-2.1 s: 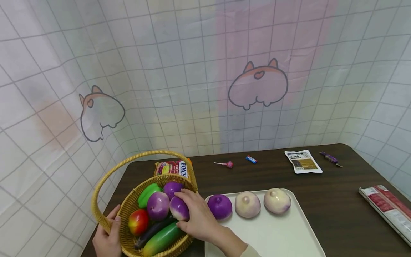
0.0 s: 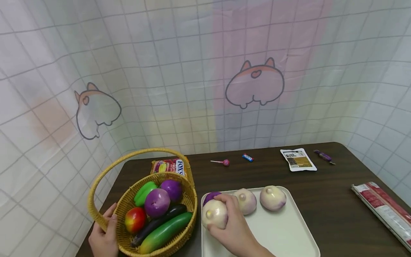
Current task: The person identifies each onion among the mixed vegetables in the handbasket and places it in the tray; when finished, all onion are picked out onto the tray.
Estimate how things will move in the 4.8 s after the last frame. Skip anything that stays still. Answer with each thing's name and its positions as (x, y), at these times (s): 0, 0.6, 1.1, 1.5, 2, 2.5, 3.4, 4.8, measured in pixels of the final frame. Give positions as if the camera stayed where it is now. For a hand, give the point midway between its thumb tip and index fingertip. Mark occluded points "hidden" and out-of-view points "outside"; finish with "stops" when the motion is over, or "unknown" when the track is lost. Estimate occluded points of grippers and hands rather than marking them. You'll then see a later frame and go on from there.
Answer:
white and purple onion: (215, 215) (231, 226) (229, 235) (227, 234) (225, 234) (222, 235) (221, 234) (217, 230)
right hand: (210, 208) (226, 218) (226, 226) (224, 225) (224, 226) (223, 229) (223, 228) (209, 208)

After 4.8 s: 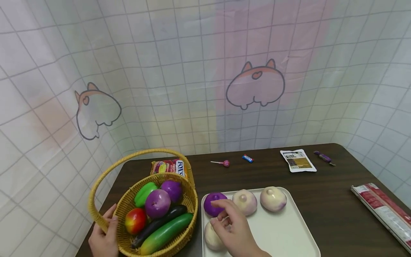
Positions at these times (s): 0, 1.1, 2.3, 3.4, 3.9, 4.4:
white and purple onion: (158, 203) (158, 203) (154, 208) (154, 208) (169, 211) (185, 216)
right hand: (210, 209) (164, 200) (153, 201) (154, 202) (167, 206) (182, 211)

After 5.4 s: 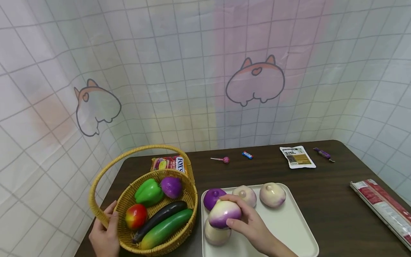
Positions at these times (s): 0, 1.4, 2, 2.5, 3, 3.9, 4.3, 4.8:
white and purple onion: (225, 214) (261, 213) (261, 221) (260, 226) (257, 226) (253, 227) stops
right hand: (222, 205) (261, 203) (257, 212) (254, 221) stops

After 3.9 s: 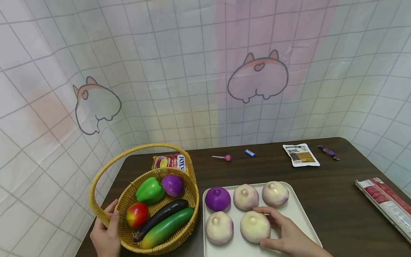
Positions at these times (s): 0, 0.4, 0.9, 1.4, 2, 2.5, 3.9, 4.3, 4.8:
right hand: (255, 222) (255, 222) (255, 221) (255, 221) (253, 222) (259, 207) (167, 206) (168, 187) (168, 180)

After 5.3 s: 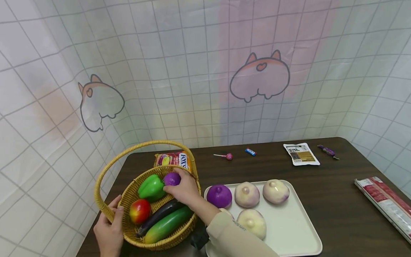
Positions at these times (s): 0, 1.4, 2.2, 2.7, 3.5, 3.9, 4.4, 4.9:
purple onion: (172, 181) (167, 184) (168, 192) (179, 204) (207, 205) (230, 196) (255, 193) (275, 194)
right hand: (170, 175) (165, 182) (164, 190) (174, 200) (201, 200) (225, 190) (247, 189) (268, 187)

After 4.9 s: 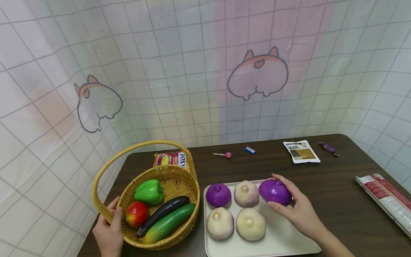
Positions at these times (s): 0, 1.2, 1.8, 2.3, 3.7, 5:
purple onion: (275, 193) (301, 194) (301, 205) (298, 213) (287, 219) (289, 225)
right hand: (267, 186) (292, 189) (292, 200) (288, 210) (280, 214) (289, 197)

